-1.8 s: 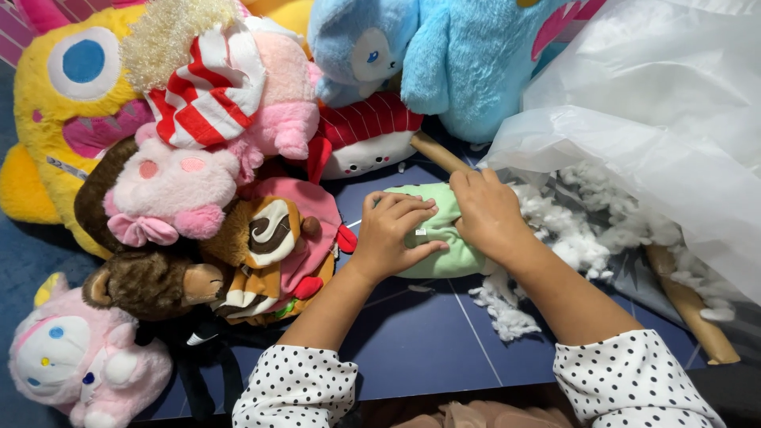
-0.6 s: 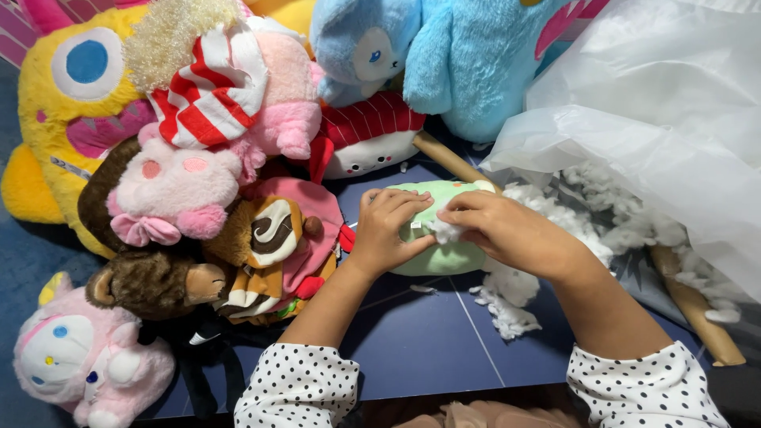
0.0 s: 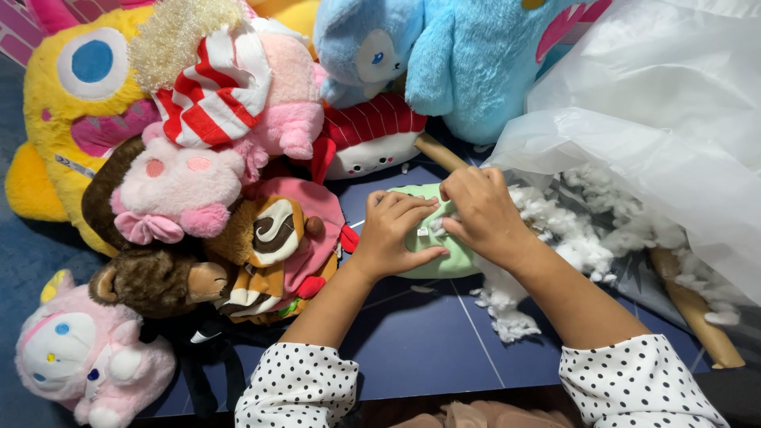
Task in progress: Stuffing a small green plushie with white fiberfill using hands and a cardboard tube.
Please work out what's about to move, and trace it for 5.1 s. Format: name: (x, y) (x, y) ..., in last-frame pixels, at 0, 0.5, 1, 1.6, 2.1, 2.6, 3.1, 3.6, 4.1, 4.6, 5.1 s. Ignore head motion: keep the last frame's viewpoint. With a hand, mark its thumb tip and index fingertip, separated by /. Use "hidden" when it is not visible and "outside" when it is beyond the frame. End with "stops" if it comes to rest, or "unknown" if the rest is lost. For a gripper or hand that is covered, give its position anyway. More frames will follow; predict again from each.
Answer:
white fiberfill clump: hidden hidden (466, 241) (472, 255) (472, 254) (474, 264) (474, 264) (472, 263) (468, 259) (451, 240) (452, 213)
left hand: (447, 248)/(437, 211) (451, 247)/(440, 225) (448, 243)/(438, 211) (450, 246)/(442, 215) (441, 239)/(440, 213) (440, 240)/(437, 213) (446, 245)/(441, 212) (444, 235)/(440, 217) (442, 233)/(438, 210) (434, 224)/(440, 224) (445, 235)/(436, 225)
right hand: (439, 222)/(446, 199) (446, 212)/(447, 200) (474, 233)/(468, 215) (456, 227)/(452, 193) (463, 228)/(448, 189) (428, 248)/(435, 186) (451, 230)/(438, 186) (449, 230)/(445, 190) (472, 247)/(461, 233) (463, 237)/(455, 227) (463, 215)/(455, 192)

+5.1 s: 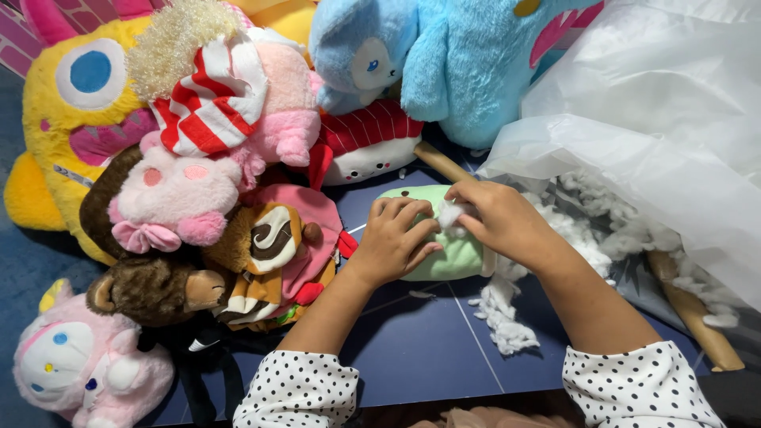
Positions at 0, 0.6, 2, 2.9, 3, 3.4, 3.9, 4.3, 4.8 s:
small green cup-shaped plushie: (440, 234) (438, 236) (438, 238) (421, 229) (421, 230) (425, 232) (428, 237) (427, 237) (435, 242)
white fiberfill clump: hidden hidden (503, 276) (503, 276) (504, 268) (515, 251) (443, 218) (436, 229) (444, 226)
left hand: (443, 240)/(433, 230) (440, 244)/(437, 241) (440, 231)/(429, 231) (412, 207)/(397, 209) (414, 208)/(400, 209) (419, 213)/(427, 205) (425, 224)/(429, 220) (424, 229)/(435, 210) (441, 236)/(447, 223)
right hand: (460, 219)/(451, 197) (452, 239)/(453, 227) (447, 234)/(426, 196) (518, 286)/(503, 251) (531, 288)/(506, 266) (528, 249)/(509, 253) (458, 209)/(443, 202) (442, 244)/(447, 238) (465, 221)/(463, 190)

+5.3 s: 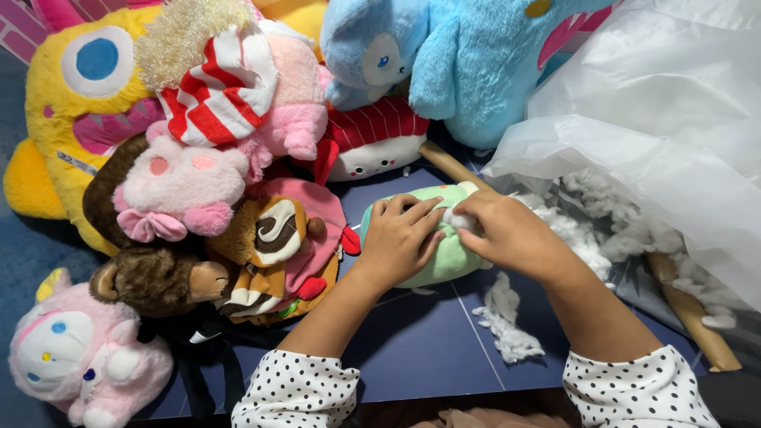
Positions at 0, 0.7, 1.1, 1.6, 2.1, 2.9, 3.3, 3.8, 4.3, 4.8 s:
small green cup-shaped plushie: (436, 238) (439, 239) (437, 238) (436, 238) (418, 221) (428, 228) (431, 235) stops
white fiberfill clump: (505, 321) (505, 321) (505, 321) (505, 321) (505, 321) (497, 236) (432, 202) (430, 211) (436, 222) (441, 229)
left hand: (438, 230)/(443, 212) (445, 234)/(449, 226) (443, 230)/(446, 224) (442, 227)/(444, 225) (395, 196)/(396, 194) (421, 210)/(418, 206) (423, 214)/(418, 214) (422, 213)/(418, 215) (431, 229)/(428, 200) (432, 254)/(427, 204)
right hand: (461, 228)/(459, 215) (472, 214)/(463, 190) (464, 223)/(454, 190) (467, 216)/(450, 190) (489, 303)/(478, 270) (502, 254)/(478, 226) (442, 202)/(431, 185) (435, 236)/(426, 213) (444, 227)/(445, 223) (448, 236)/(453, 234)

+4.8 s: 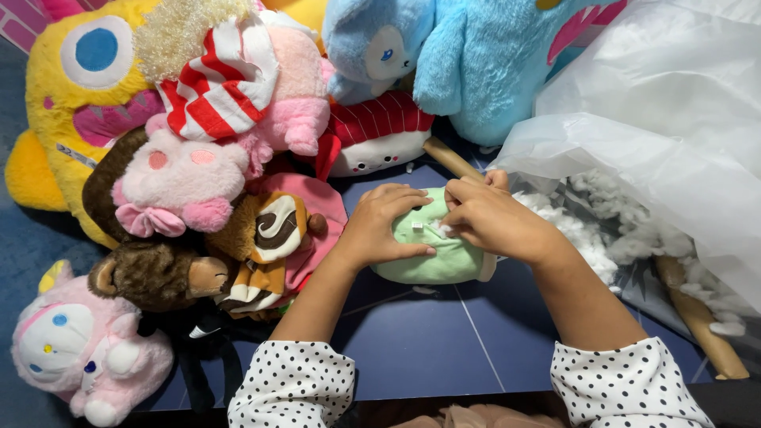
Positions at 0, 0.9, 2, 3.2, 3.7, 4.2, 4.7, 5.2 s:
brown cardboard tube: (455, 163) (455, 163) (455, 163) (460, 166) (469, 187) (593, 125) (550, 124) (517, 144)
left hand: (435, 253)/(431, 202) (435, 248)/(431, 207) (443, 255)/(439, 222) (444, 248)/(447, 221) (447, 243)/(446, 232) (442, 232)/(444, 226) (440, 230)/(441, 233) (438, 224)/(436, 226)
right hand: (452, 235)/(457, 233) (450, 226)/(440, 223) (468, 251)/(445, 194) (472, 197)/(473, 171) (466, 196)/(474, 176) (516, 147)/(540, 130) (504, 150)/(512, 134) (480, 187)/(479, 167)

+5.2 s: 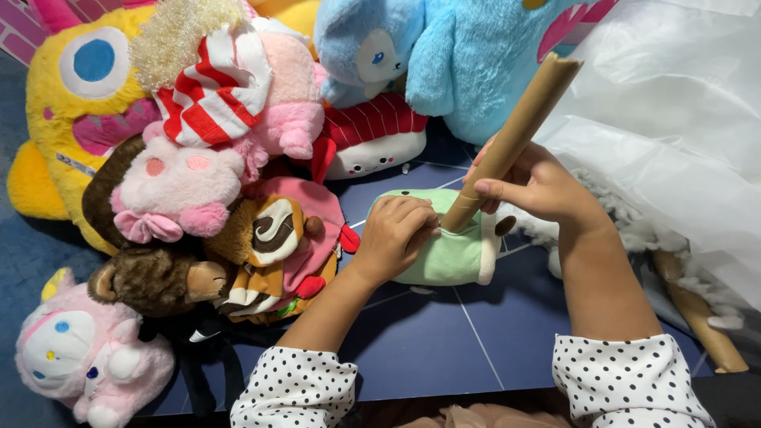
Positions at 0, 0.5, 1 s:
brown cardboard tube: (509, 143) (503, 169) (529, 171)
right hand: (476, 187)/(474, 167) (478, 212)/(467, 188) (483, 212)/(477, 185)

